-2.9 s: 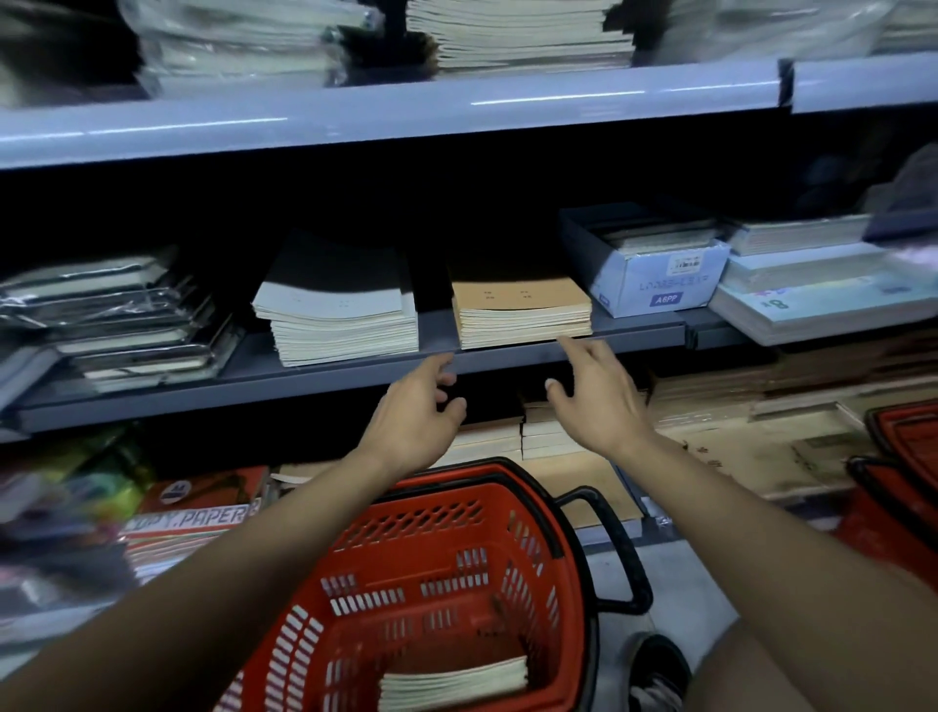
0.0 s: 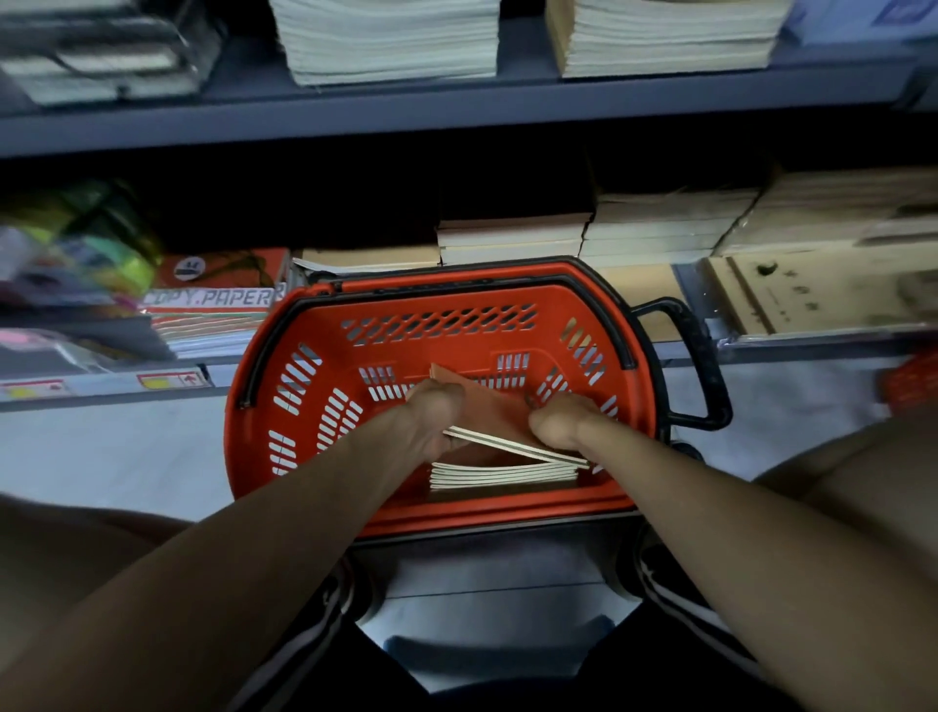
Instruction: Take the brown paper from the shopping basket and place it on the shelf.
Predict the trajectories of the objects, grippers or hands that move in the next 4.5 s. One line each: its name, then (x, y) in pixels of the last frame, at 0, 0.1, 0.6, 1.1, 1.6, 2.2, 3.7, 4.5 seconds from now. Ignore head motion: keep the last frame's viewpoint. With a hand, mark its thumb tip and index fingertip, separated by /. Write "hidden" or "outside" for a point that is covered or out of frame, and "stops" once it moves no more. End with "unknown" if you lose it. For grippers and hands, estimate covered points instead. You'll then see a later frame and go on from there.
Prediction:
bunch of brown paper notebooks: (495, 417) (496, 412) (505, 376) (563, 329) (674, 225) outside outside outside
left hand: (459, 396)/(469, 392) (456, 393)/(470, 386) (438, 362)/(447, 352) (473, 321)/(476, 307) (544, 237)/(536, 222) (630, 48)/(586, 54) outside outside
right hand: (532, 409)/(547, 421) (537, 405)/(547, 415) (580, 364)/(571, 367) (646, 326)/(636, 333) (787, 233)/(749, 228) (874, 114)/(876, 127) outside outside

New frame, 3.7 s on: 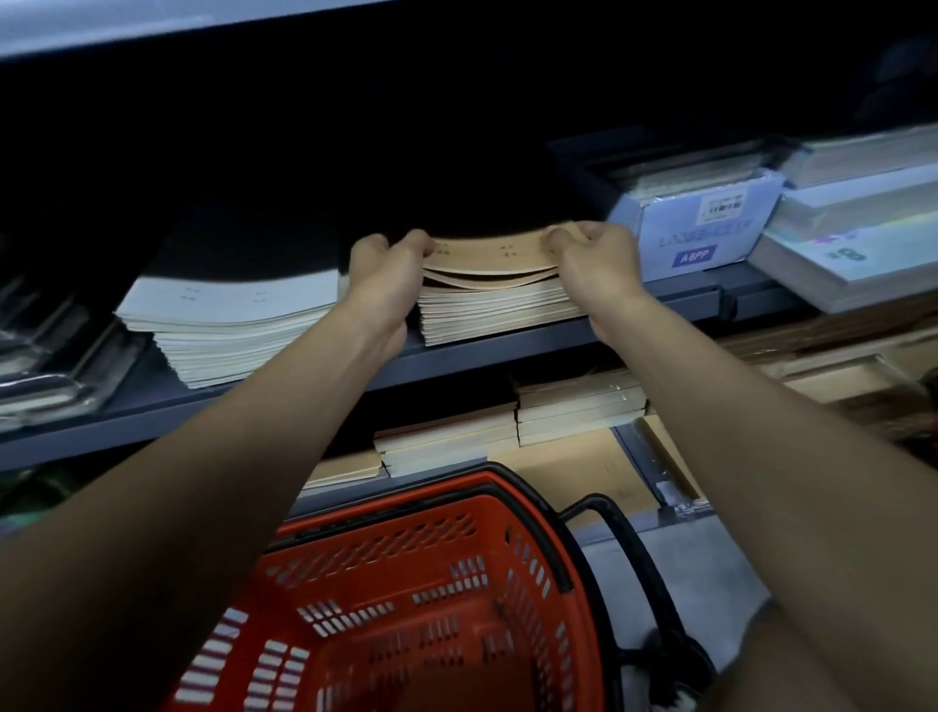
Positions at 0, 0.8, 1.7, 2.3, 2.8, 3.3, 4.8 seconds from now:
bunch of brown paper notebooks: (466, 689) (466, 689) (466, 689) (466, 689) (466, 689) (466, 689) (447, 689)
left hand: (430, 244)/(423, 247) (460, 285)/(415, 245) (431, 306)/(418, 266) (400, 387)/(371, 321) (366, 503)/(344, 438) (362, 567)/(359, 534) outside/(394, 708)
right hand: (550, 231)/(548, 250) (545, 269)/(572, 228) (550, 299)/(576, 243) (544, 396)/(559, 329) (484, 496)/(497, 427) (436, 577)/(453, 523) (503, 687)/(502, 631)

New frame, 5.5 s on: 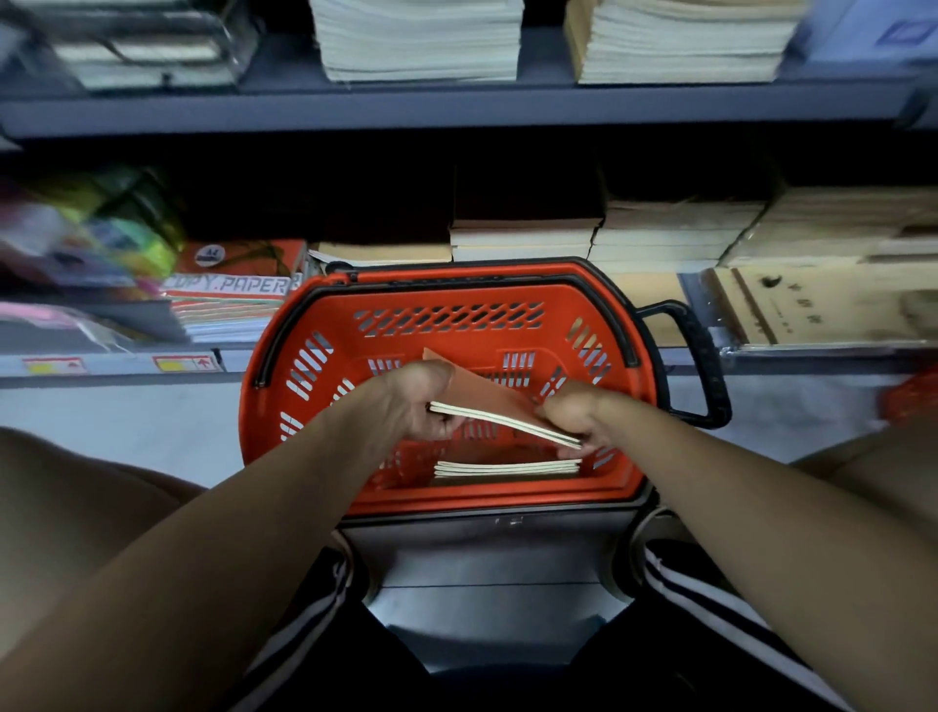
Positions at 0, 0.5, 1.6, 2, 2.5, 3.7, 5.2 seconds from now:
bunch of brown paper notebooks: (491, 399) (508, 358) (665, 119) (762, 33) outside outside outside
left hand: (454, 391)/(462, 386) (451, 365)/(465, 354) (579, 157)/(603, 148) (650, 124)/(666, 98) (618, 54)/(643, 6) outside (621, 42)/outside
right hand: (538, 405)/(542, 422) (563, 354)/(579, 351) (839, 117)/(831, 129) outside (872, 49)/outside outside (755, 25)/outside

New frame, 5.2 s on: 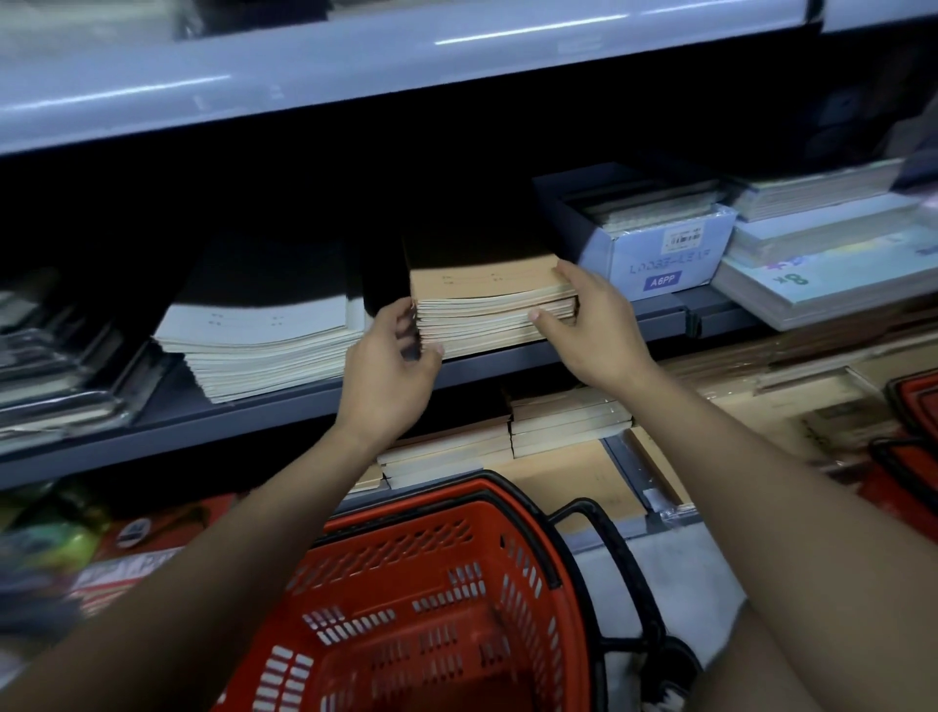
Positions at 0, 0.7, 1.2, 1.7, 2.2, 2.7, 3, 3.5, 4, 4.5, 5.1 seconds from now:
bunch of brown paper notebooks: (457, 696) (457, 696) (457, 696) (457, 696) (457, 696) (457, 696) outside outside (442, 707) (428, 672) (428, 620)
left hand: (438, 344)/(414, 295) (388, 415)/(367, 363) (364, 513)/(349, 471) (360, 580)/(359, 556) (380, 634)/(382, 628) outside outside outside (384, 710)/outside (369, 686)/(388, 671) (354, 644)/(362, 623)
right hand: (538, 311)/(558, 270) (530, 395)/(539, 348) (473, 502)/(478, 462) (448, 573)/(458, 539) (468, 648)/(485, 652) (496, 687)/(496, 622) (499, 687)/(502, 627) (505, 699)/(502, 624) (491, 692)/(491, 612) (478, 657)/(490, 682) (483, 594)/(497, 609)

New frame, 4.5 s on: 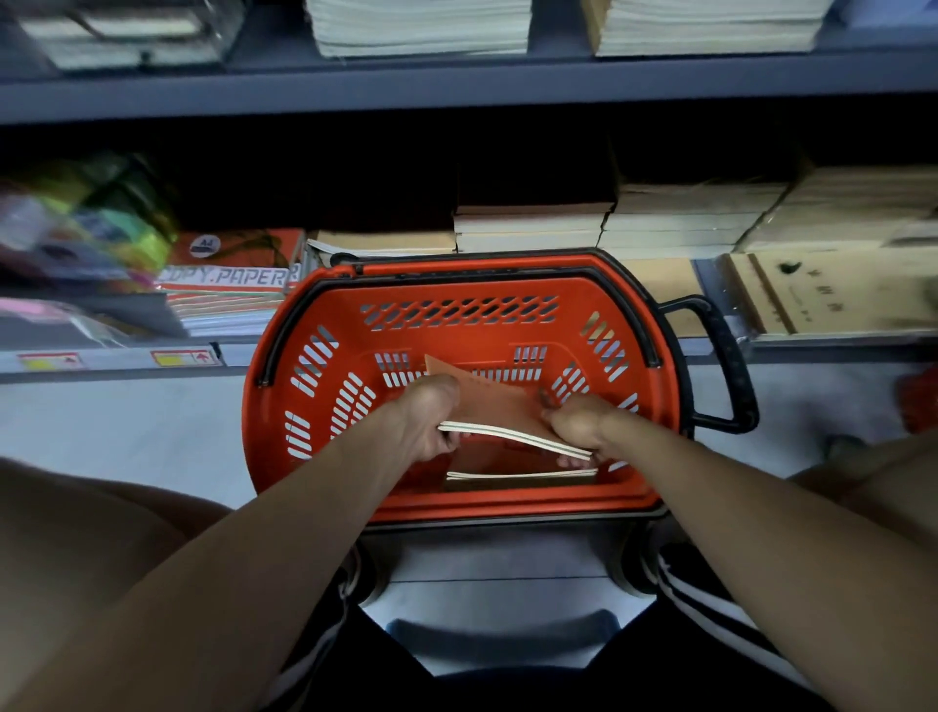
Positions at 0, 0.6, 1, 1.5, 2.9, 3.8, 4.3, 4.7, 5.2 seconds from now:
bunch of brown paper notebooks: (501, 410) (527, 361) (556, 317) (668, 117) outside outside stops
left hand: (452, 405)/(473, 397) (460, 358)/(460, 349) (481, 310)/(468, 313) (549, 137)/(525, 147) outside outside outside outside outside
right hand: (546, 409)/(551, 431) (586, 347)/(592, 365) (643, 293)/(640, 333) (800, 198)/(793, 203) outside outside outside stops

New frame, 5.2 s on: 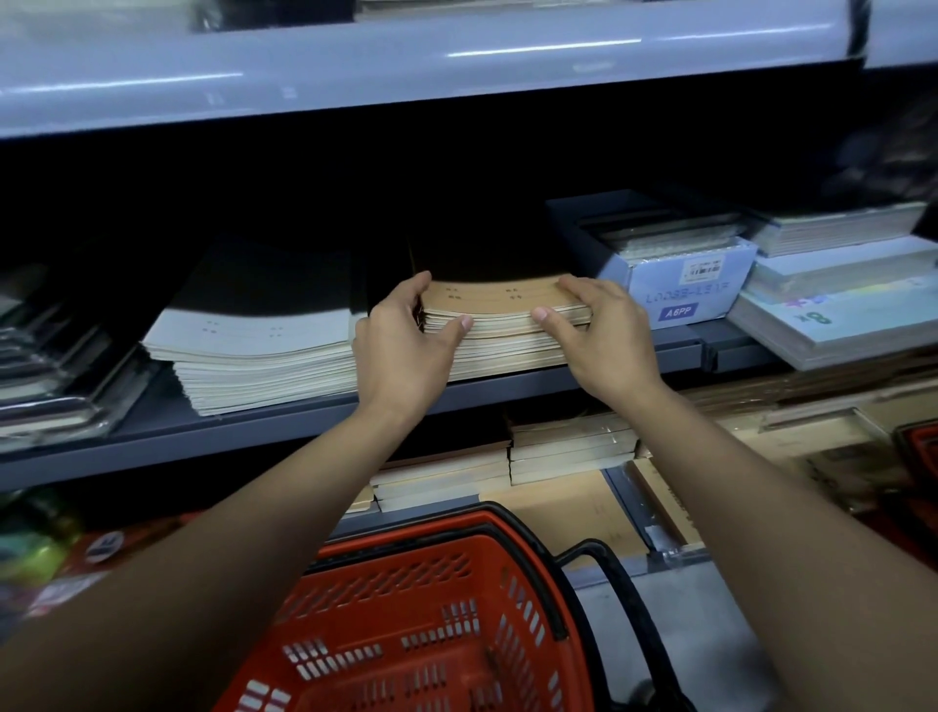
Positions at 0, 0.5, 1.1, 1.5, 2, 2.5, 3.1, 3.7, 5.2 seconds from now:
left hand: (468, 314)/(423, 270) (455, 349)/(420, 285) (402, 421)/(361, 354) (362, 495)/(320, 421) (342, 561)/(315, 498) (366, 632)/(351, 596) outside outside (332, 708)/(346, 698)
right hand: (540, 306)/(567, 276) (549, 320)/(575, 284) (545, 393)/(569, 342) (508, 465)/(525, 409) (450, 550)/(464, 491) (441, 633)/(453, 590) outside/(483, 668) outside (464, 661)/(466, 661)

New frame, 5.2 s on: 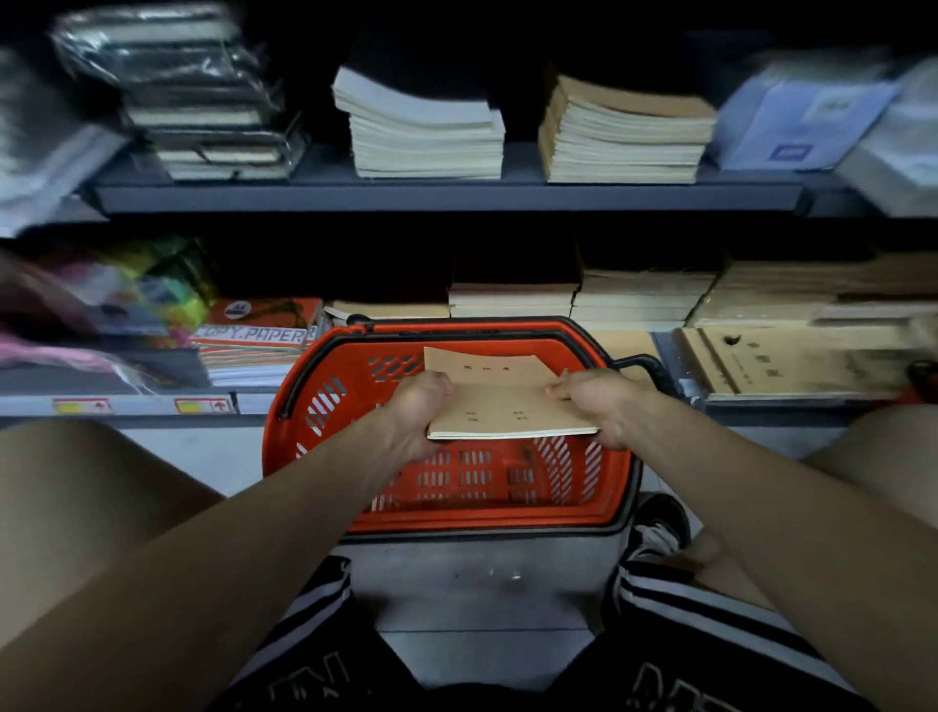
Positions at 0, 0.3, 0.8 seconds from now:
bunch of brown paper notebooks: (503, 396) (519, 361) (579, 276)
left hand: (451, 395)/(463, 389) (463, 359)/(473, 358) (501, 278)/(522, 277)
right hand: (542, 395)/(543, 396) (557, 352)/(562, 358) (633, 277)/(619, 270)

